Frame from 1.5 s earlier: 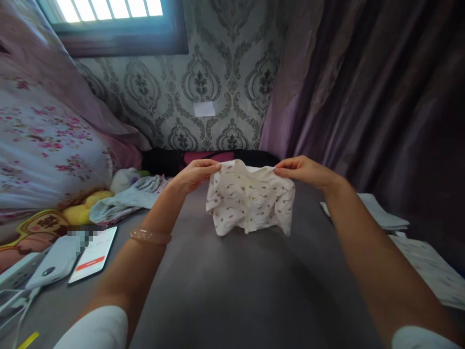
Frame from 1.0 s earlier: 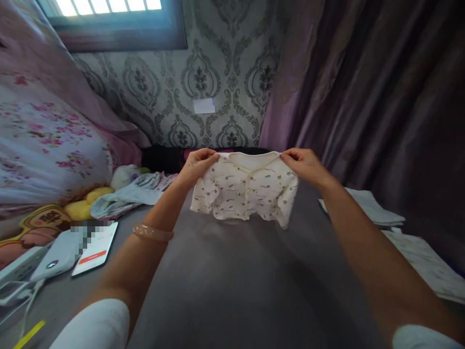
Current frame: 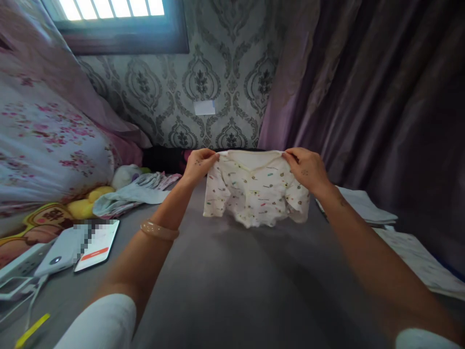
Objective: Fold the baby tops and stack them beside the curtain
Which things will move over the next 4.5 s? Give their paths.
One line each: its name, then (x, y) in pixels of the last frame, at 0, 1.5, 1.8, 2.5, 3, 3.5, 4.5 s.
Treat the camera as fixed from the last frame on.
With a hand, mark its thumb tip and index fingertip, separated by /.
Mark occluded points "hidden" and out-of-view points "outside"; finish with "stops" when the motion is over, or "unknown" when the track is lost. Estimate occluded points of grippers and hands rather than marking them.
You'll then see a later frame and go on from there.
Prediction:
white patterned baby top: (254, 191) (247, 273) (243, 259) (242, 238) (241, 229) stops
left hand: (226, 160)/(223, 164) (191, 188)/(198, 177) (213, 205)/(215, 205) (222, 202)/(221, 203) (222, 197)/(222, 198) (204, 206)/(201, 210) (184, 204)/(183, 206)
right hand: (281, 159)/(277, 161) (314, 187)/(299, 185) (273, 201)/(272, 206) (264, 206)/(264, 208) (261, 199)/(260, 202) (252, 197)/(251, 197) (230, 199)/(231, 196)

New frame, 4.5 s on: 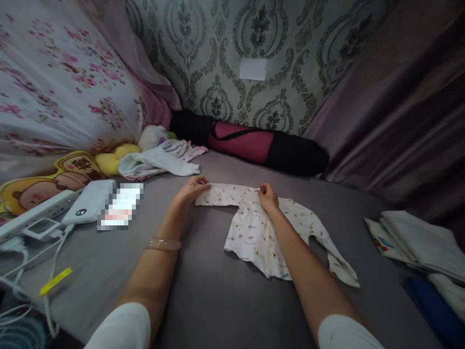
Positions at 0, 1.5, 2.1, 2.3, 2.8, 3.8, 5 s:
left hand: (210, 185)/(209, 186) (256, 194)/(258, 196) (292, 203)/(287, 203) (290, 199)/(288, 199) (300, 210)/(312, 204) (298, 206)/(304, 205) (307, 217)/(308, 214)
right hand: (259, 191)/(260, 187) (336, 226)/(327, 227) (321, 230)/(318, 232) (324, 226)/(322, 227) (325, 227)/(321, 219) (362, 241)/(370, 248) (350, 239)/(344, 235)

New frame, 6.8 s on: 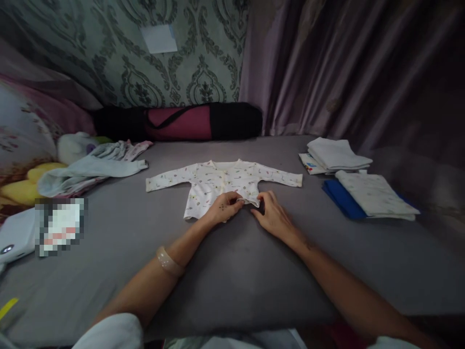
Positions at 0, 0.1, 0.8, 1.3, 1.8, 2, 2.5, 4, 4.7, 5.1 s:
left hand: (244, 201)/(244, 206) (246, 203)/(246, 205) (239, 213)/(240, 198) (189, 197)/(189, 201) (192, 218)/(185, 215) (187, 211)/(186, 214) (188, 209)/(188, 200) (154, 178)/(152, 179) (146, 170)/(146, 170) (149, 171)/(148, 171)
right hand: (255, 209)/(256, 202) (258, 206)/(255, 205) (270, 210)/(262, 214) (257, 209)/(247, 204) (210, 192)/(201, 187) (209, 194)/(205, 186) (209, 195)/(206, 187) (213, 162)/(211, 163) (202, 160)/(201, 161) (201, 161)/(200, 163)

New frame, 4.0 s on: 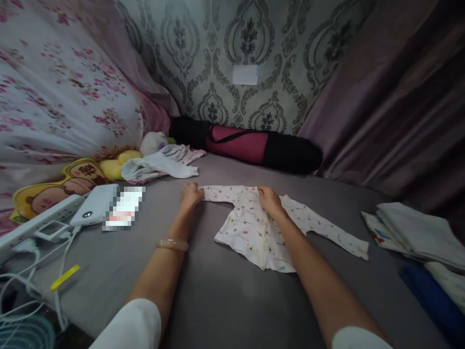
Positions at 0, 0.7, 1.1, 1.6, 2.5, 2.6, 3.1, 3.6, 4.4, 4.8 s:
left hand: (201, 188)/(198, 187) (198, 179)/(197, 178) (199, 181)/(198, 180) (199, 183)/(198, 183) (221, 192)/(216, 186) (217, 191)/(210, 185) (214, 185)/(211, 180) (259, 220)/(254, 205) (266, 248)/(263, 227) (259, 240)/(259, 222)
right hand: (259, 191)/(255, 190) (247, 185)/(245, 184) (247, 185)/(244, 186) (242, 187)/(243, 187) (233, 193)/(234, 186) (233, 193)/(235, 186) (238, 188)/(239, 182) (279, 216)/(285, 206) (278, 246)/(273, 229) (291, 234)/(287, 218)

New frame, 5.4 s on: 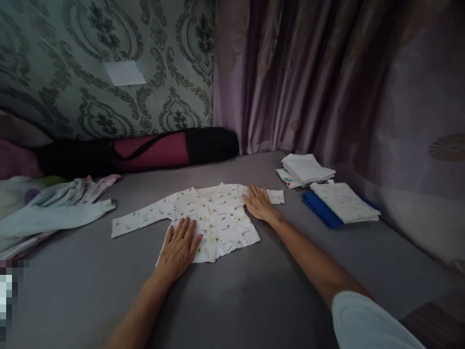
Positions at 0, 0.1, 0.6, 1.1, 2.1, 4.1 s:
left hand: (197, 237)/(194, 222) (197, 237)/(194, 222) (198, 237)/(197, 220) (180, 219)/(177, 207) (154, 213)/(147, 205) (243, 194)/(240, 187)
right hand: (244, 197)/(248, 188) (248, 196)/(254, 188) (266, 191)/(271, 185) (259, 191)/(264, 184) (242, 201)/(241, 194) (250, 162)/(245, 162)

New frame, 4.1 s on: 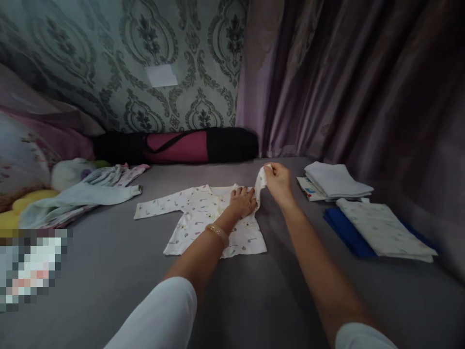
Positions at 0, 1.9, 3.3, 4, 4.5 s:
left hand: (255, 199)/(254, 191) (212, 193)/(214, 186) (154, 201)/(150, 202) unknown
right hand: (266, 166)/(262, 166) (241, 191)/(243, 184) (219, 201)/(225, 192) (206, 207)/(210, 196) unknown

